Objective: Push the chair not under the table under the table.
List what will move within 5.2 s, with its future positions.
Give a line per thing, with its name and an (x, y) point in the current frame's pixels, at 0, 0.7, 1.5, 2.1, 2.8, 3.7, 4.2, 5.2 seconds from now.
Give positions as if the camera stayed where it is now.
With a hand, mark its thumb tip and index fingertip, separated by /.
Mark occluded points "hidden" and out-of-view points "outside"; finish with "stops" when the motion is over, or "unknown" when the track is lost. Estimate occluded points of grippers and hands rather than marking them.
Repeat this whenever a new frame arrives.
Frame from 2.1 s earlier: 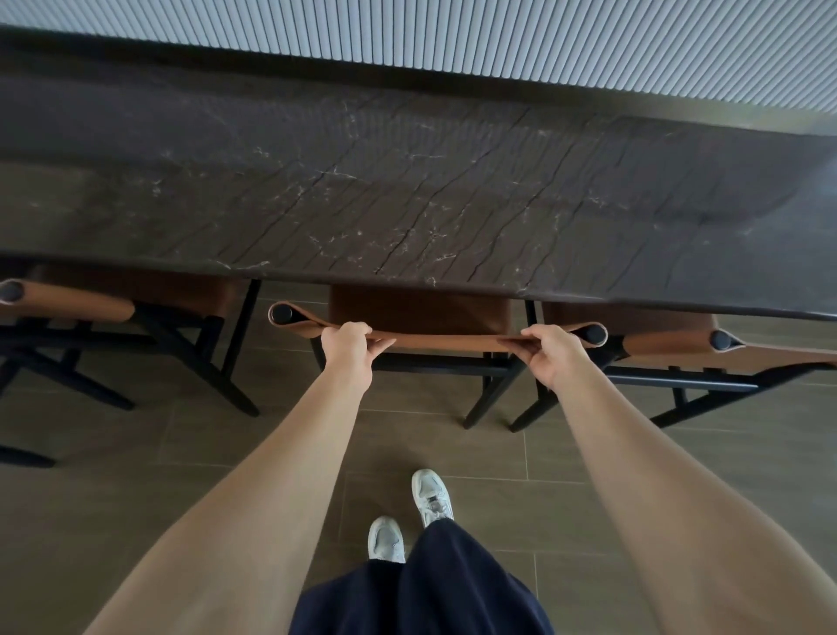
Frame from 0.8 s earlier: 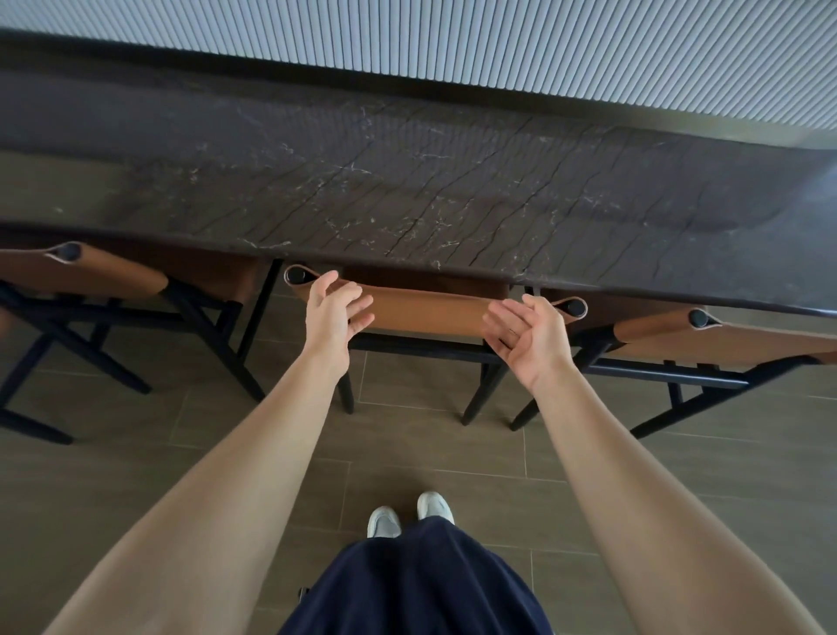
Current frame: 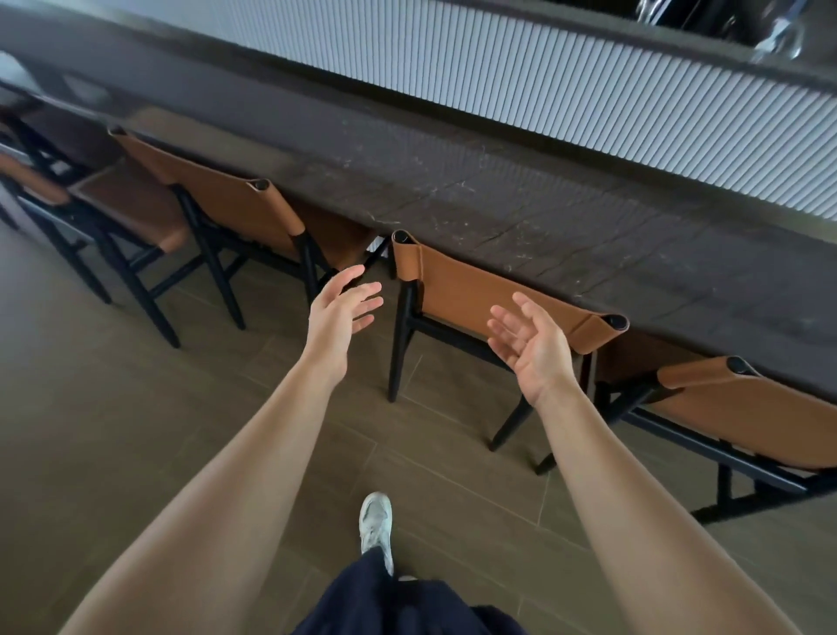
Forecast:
brown leather chair with black frame: (242, 220) (242, 220) (242, 220) (242, 220) (252, 224) (260, 236) (287, 242) (290, 242)
left hand: (367, 285)/(367, 266) (191, 227)/(205, 224) (128, 169)/(141, 169) (162, 138)/(173, 144) (155, 144)/(158, 151) (174, 166)/(180, 169) (207, 173)/(210, 172) (205, 166)/(211, 165)
right hand: (522, 305)/(514, 294) (350, 260)/(345, 258) (239, 199)/(237, 200) (230, 170)/(228, 174) (231, 175)/(227, 182) (239, 192)/(252, 190) (274, 197)/(285, 197) (276, 191)/(302, 201)

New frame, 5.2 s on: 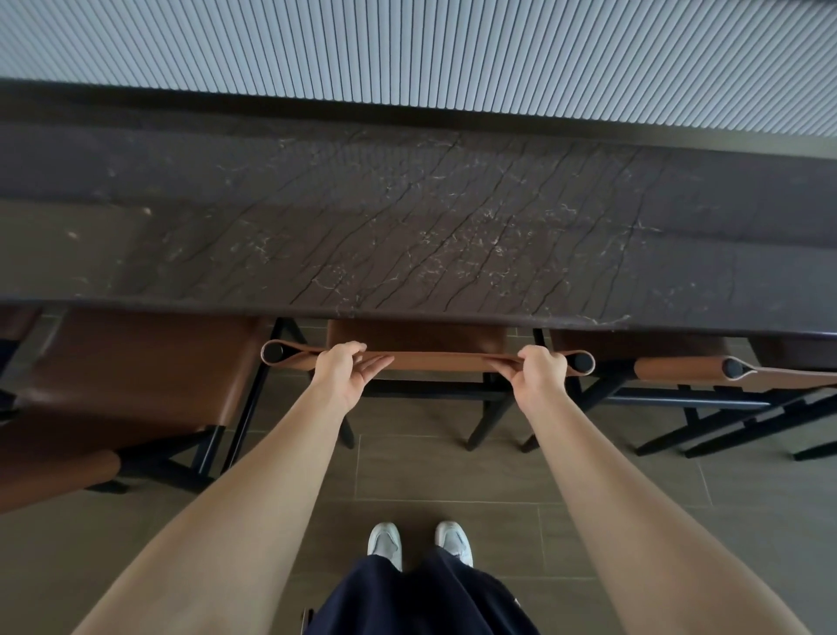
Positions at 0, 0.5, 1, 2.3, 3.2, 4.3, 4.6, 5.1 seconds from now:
brown leather chair with black frame: (111, 412) (111, 412) (111, 412) (111, 412) (111, 412) (93, 411) (102, 411) (118, 394)
left hand: (371, 351)/(365, 340) (366, 336)/(357, 331) (340, 379)/(332, 354) outside outside outside outside outside
right hand: (517, 358)/(532, 348) (527, 355)/(524, 352) (549, 382)/(545, 363) outside outside outside outside (4, 433)/(48, 420)

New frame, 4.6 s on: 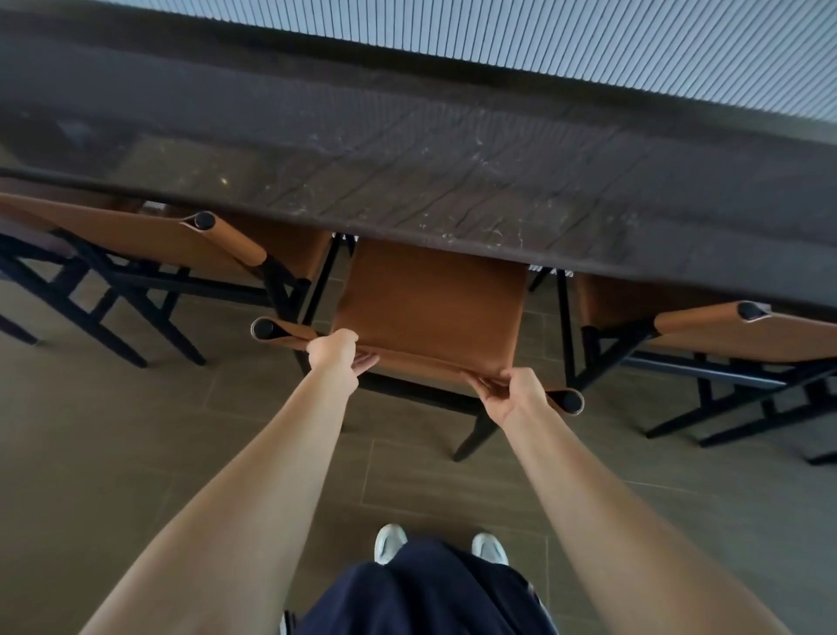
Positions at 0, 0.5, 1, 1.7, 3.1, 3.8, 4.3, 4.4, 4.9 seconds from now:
brown leather chair with black frame: (421, 351) (435, 337) (454, 303) (454, 297) (457, 301) (466, 306) (476, 301) stops
left hand: (356, 341)/(342, 336) (376, 318)/(369, 303) (413, 253)/(399, 242) (417, 240)/(413, 241) (427, 265)/(422, 255) (433, 276)/(429, 267) (443, 266)/(438, 256) (442, 265)/(438, 255) (438, 261)/(435, 250)
right hand: (497, 379)/(494, 366) (514, 350)/(511, 346) (550, 271)/(558, 263) (548, 269)/(549, 267) (546, 288)/(549, 274) (553, 299)/(559, 285) (561, 287)/(566, 276) (560, 287)/(565, 276) (558, 284)/(557, 279)

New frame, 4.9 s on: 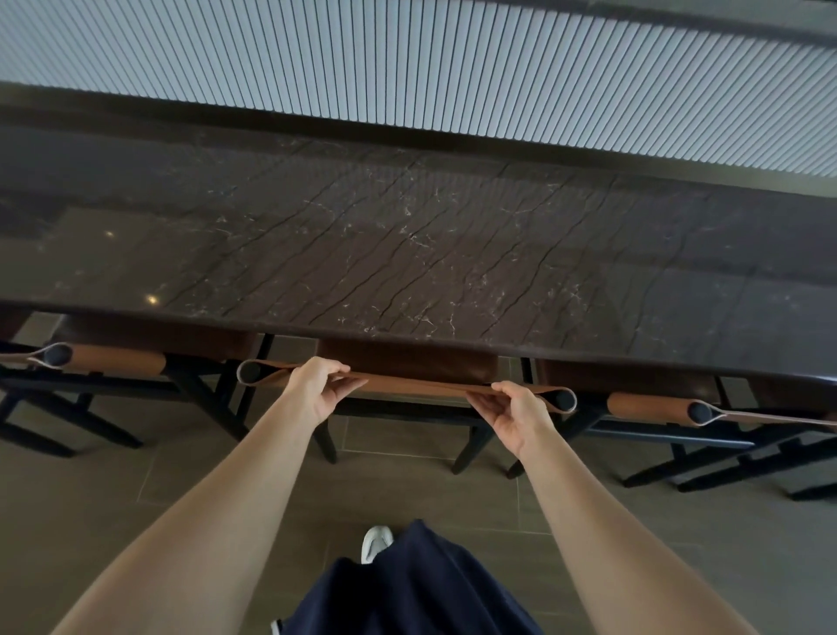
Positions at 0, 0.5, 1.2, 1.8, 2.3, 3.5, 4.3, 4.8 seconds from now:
brown leather chair with black frame: (408, 386) (403, 387) (392, 380) stops
left hand: (350, 372)/(347, 358) (343, 366)/(334, 361) (250, 406)/(231, 392) outside outside outside outside outside
right hand: (489, 389)/(488, 382) (483, 383)/(481, 386) (412, 386)/(388, 381) (106, 466)/(83, 461) outside (22, 342)/(16, 358) (71, 369)/(104, 358) (79, 354)/(108, 348)

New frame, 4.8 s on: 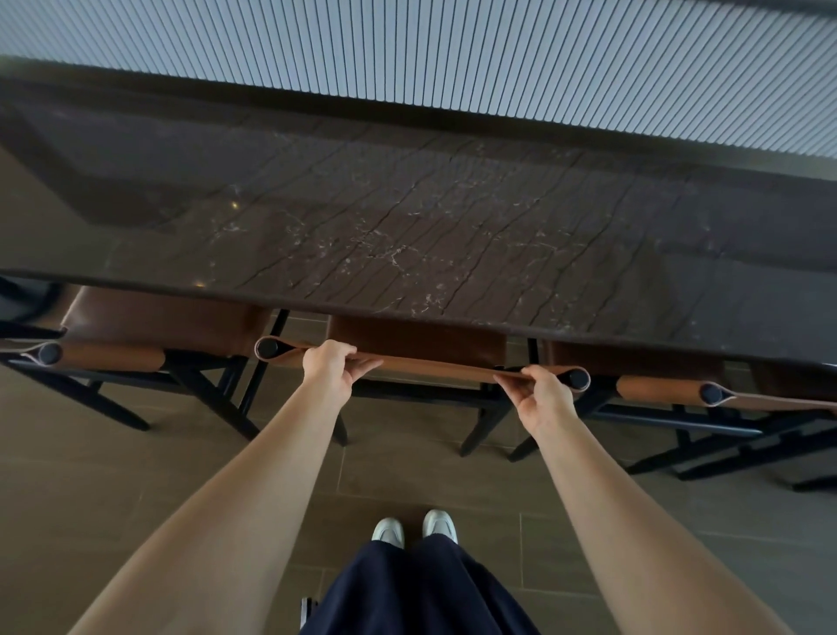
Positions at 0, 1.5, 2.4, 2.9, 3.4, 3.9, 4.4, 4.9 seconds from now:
brown leather chair with black frame: (124, 351) (124, 351) (124, 351) (124, 351) (124, 351) (98, 344) (123, 340) (135, 336)
left hand: (357, 353)/(347, 339) (281, 534)/(266, 482) outside outside outside outside outside outside
right hand: (521, 372)/(524, 365) (502, 491)/(470, 482) (27, 550)/outside outside outside (10, 340)/outside (60, 336)/(73, 329) (87, 322)/(96, 316)

